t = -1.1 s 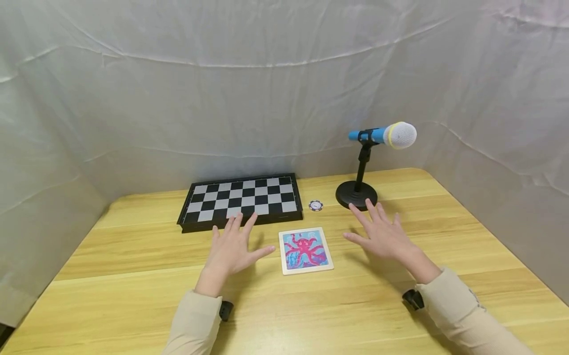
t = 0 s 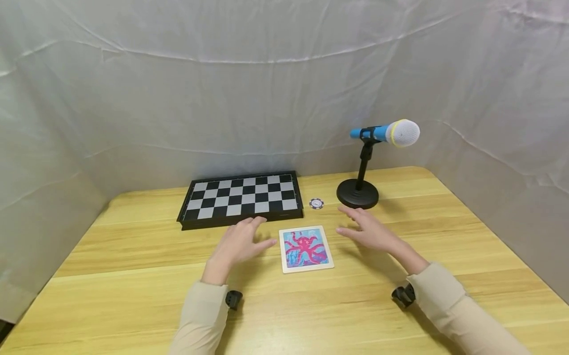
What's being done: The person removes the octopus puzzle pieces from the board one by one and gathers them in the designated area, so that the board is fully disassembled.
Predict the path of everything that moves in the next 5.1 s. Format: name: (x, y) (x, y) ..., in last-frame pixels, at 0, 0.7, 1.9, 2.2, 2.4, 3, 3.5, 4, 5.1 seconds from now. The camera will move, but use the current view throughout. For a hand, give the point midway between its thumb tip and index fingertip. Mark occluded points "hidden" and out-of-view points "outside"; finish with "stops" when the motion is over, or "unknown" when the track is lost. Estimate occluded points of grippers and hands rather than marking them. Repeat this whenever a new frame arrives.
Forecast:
left hand: (272, 230) (278, 234) (286, 236) stops
right hand: (340, 218) (328, 225) (310, 235) stops

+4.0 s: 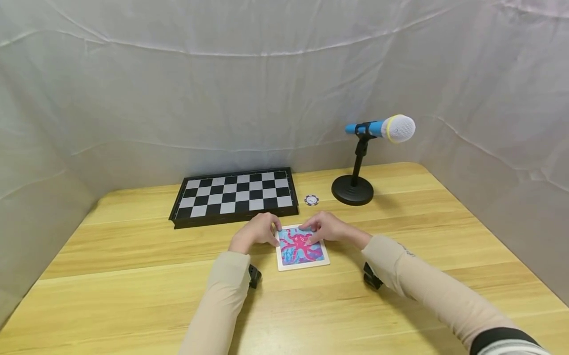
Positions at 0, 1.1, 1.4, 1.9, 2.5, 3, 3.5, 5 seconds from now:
left hand: (281, 238) (281, 237) (281, 237) (284, 238) (284, 238) (285, 237) (285, 230) (273, 225)

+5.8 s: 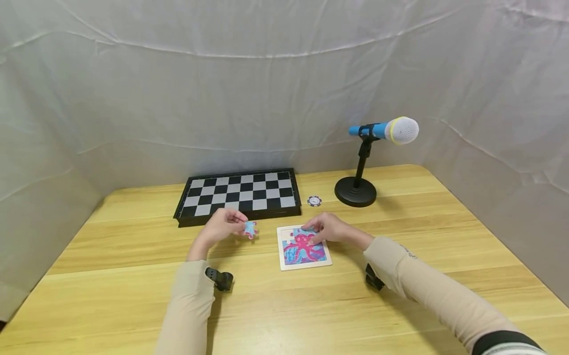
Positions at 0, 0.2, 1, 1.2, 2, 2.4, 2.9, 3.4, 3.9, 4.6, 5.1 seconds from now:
light blue corner puzzle piece with pink tentacle: (251, 229) (245, 229) (233, 235) stops
left hand: (247, 225) (242, 225) (229, 230) (228, 230) (228, 229) (238, 226) (250, 226) (267, 223) (281, 225) (290, 233) (291, 236)

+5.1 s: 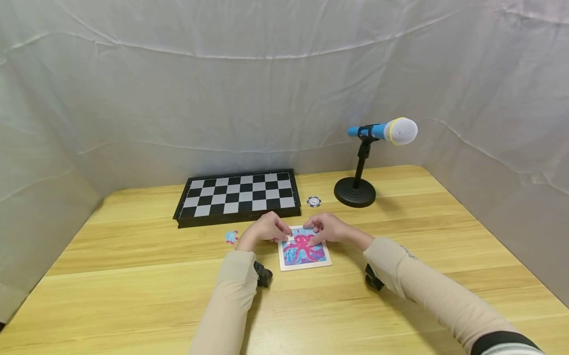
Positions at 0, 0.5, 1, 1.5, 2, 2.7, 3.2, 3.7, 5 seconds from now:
light blue edge puzzle piece with octopus head top: (299, 233) (299, 233) (299, 233) (299, 232) (299, 231) (299, 231) (297, 230) (285, 229) (253, 231)
left hand: (291, 237) (293, 236) (293, 235) (293, 235) (293, 234) (293, 234) (290, 232) (277, 230) (245, 232)

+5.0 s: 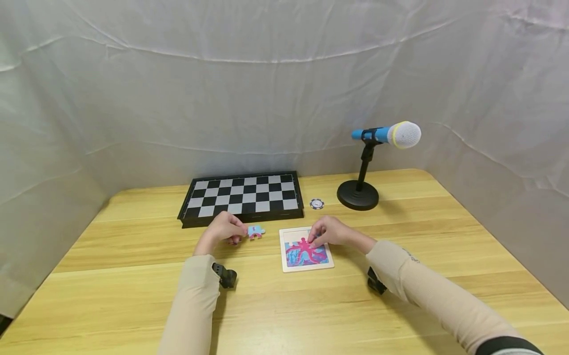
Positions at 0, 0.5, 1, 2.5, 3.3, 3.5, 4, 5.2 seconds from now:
left hand: (248, 233) (246, 234) (245, 233) (278, 228) (304, 234) (306, 236) (309, 238) (312, 237)

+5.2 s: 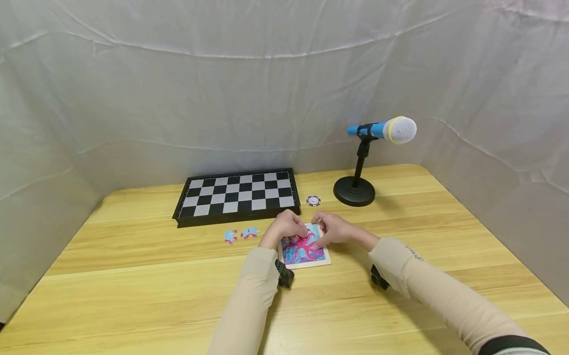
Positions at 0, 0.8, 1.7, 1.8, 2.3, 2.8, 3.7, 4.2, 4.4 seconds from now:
blue corner puzzle piece with pink tentacle tip: (313, 230) (314, 230) (313, 229) (313, 229) (310, 227) (297, 224) (274, 224) (268, 225) (269, 227)
left hand: (309, 234) (309, 234) (309, 233) (309, 233) (306, 230) (294, 226) (271, 222) (266, 225) (265, 227)

